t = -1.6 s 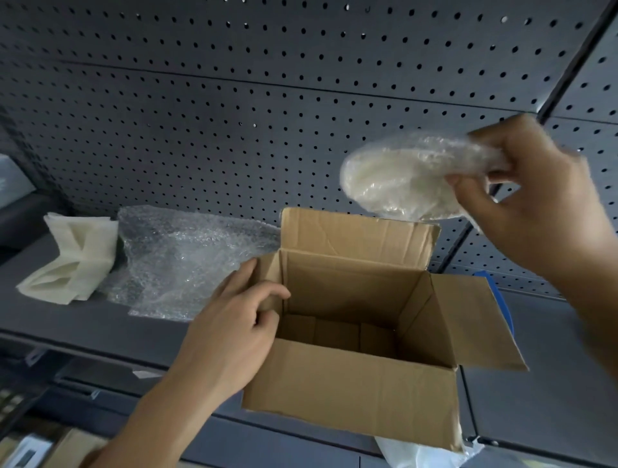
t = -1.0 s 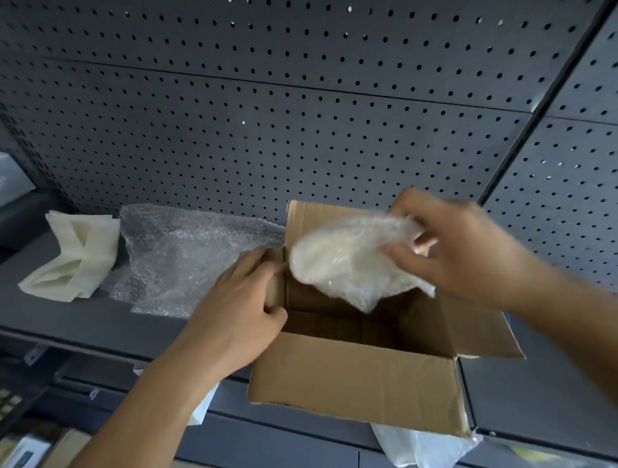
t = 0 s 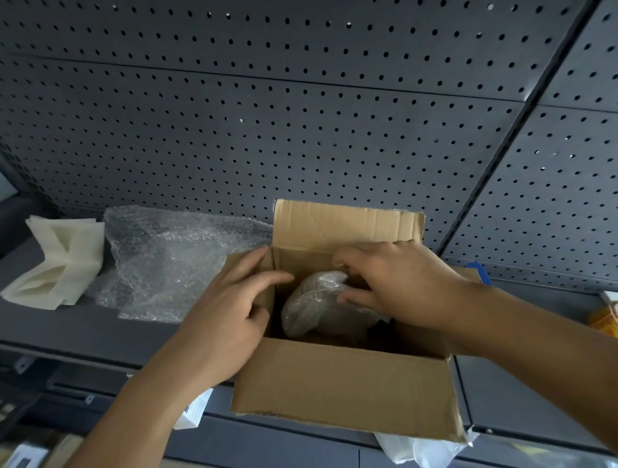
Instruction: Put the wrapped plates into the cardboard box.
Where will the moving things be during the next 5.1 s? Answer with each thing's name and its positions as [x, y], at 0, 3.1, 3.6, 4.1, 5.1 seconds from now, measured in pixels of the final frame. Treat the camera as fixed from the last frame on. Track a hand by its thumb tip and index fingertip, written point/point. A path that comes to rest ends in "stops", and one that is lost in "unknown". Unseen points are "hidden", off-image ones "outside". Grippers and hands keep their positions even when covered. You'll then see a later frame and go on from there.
left hand: [255, 305]/[297, 273] [262, 302]/[295, 287] [262, 302]/[294, 283] stops

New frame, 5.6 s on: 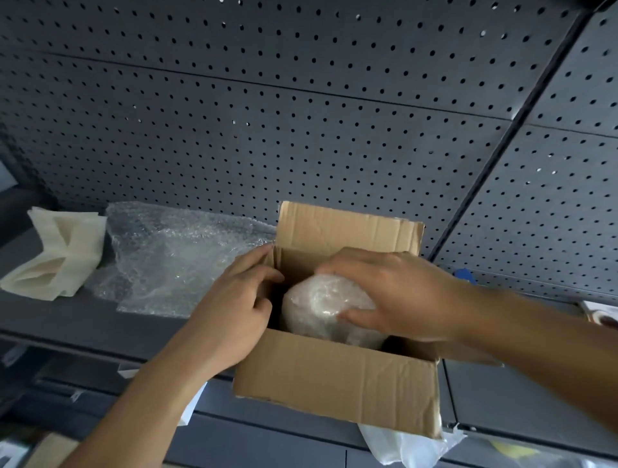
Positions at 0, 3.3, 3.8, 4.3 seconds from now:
bubble-wrapped plate: [330, 309] [354, 325] [354, 325] hidden

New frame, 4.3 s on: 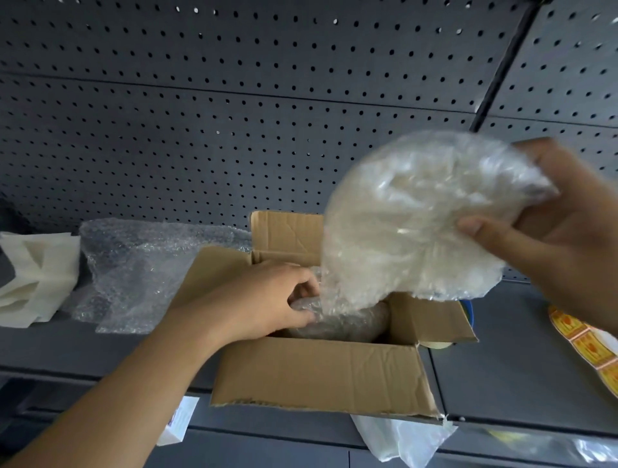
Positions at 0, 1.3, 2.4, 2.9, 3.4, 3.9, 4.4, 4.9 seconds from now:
bubble-wrapped plate: hidden hidden hidden [332, 306] [329, 306] [328, 298] [342, 292] [342, 292]
bubble-wrapped plate: hidden [303, 328] [314, 333] [335, 330] [335, 330] [344, 330] [342, 317] [342, 317]

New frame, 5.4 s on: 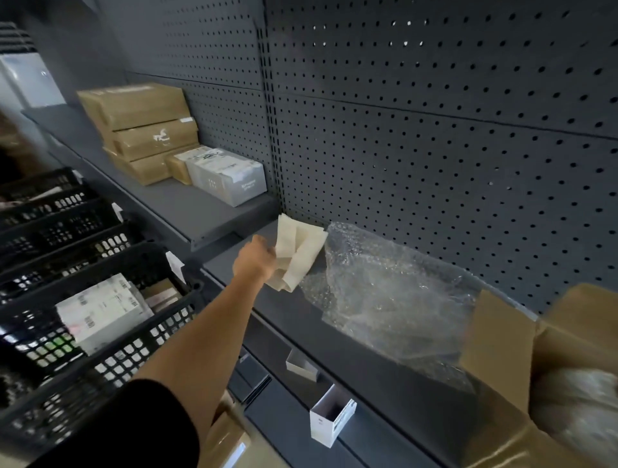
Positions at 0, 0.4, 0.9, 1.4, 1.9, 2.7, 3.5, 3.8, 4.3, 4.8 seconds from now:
folded white foam sheet: hidden hidden hidden outside outside [616, 400] [573, 404] [564, 403] [550, 402] [550, 402]

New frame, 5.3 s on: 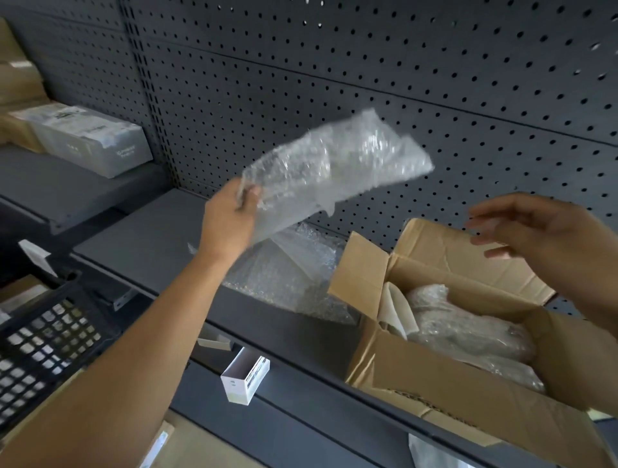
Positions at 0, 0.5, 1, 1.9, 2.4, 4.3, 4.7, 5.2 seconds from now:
clear bubble wrap sheet: [328, 172] [359, 102] [495, 116] outside outside hidden [589, 305] [558, 324]
left hand: [256, 185]/[257, 201] [297, 118]/[316, 109] [511, 164]/[503, 101] [534, 212]/[543, 188] [508, 168]/[500, 214] unknown
right hand: [485, 220]/[467, 212] [414, 162]/[432, 128] [489, 155]/[465, 148] outside outside unknown

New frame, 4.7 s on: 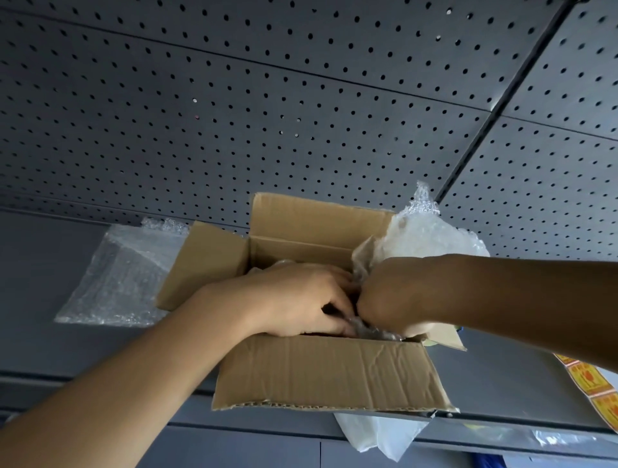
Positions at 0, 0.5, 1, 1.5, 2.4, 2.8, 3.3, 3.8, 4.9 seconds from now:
clear bubble wrap sheet: [415, 249] [391, 275] [401, 257] [407, 280] [375, 263] [379, 294] [375, 304] [361, 303] [378, 295]
open cardboard box: [321, 314] [321, 314] [321, 314] [321, 314] [321, 314] [321, 314] [321, 314] [321, 314] [335, 310]
left hand: [359, 328]/[363, 329] [360, 331]/[359, 324] [357, 330]/[355, 322] [354, 332]/[351, 324] [355, 329]/[352, 325] [353, 330]/[347, 325] [357, 331]/[347, 324] [355, 327]/[347, 322] [193, 299]/[237, 252]
right hand: [402, 319]/[404, 318] [399, 299]/[365, 308] [374, 302]/[376, 309] [417, 299]/[396, 217] [369, 309]/[362, 310] [391, 300]/[357, 268] [391, 321]/[373, 300] [391, 313]/[400, 322] [477, 296]/[447, 269]

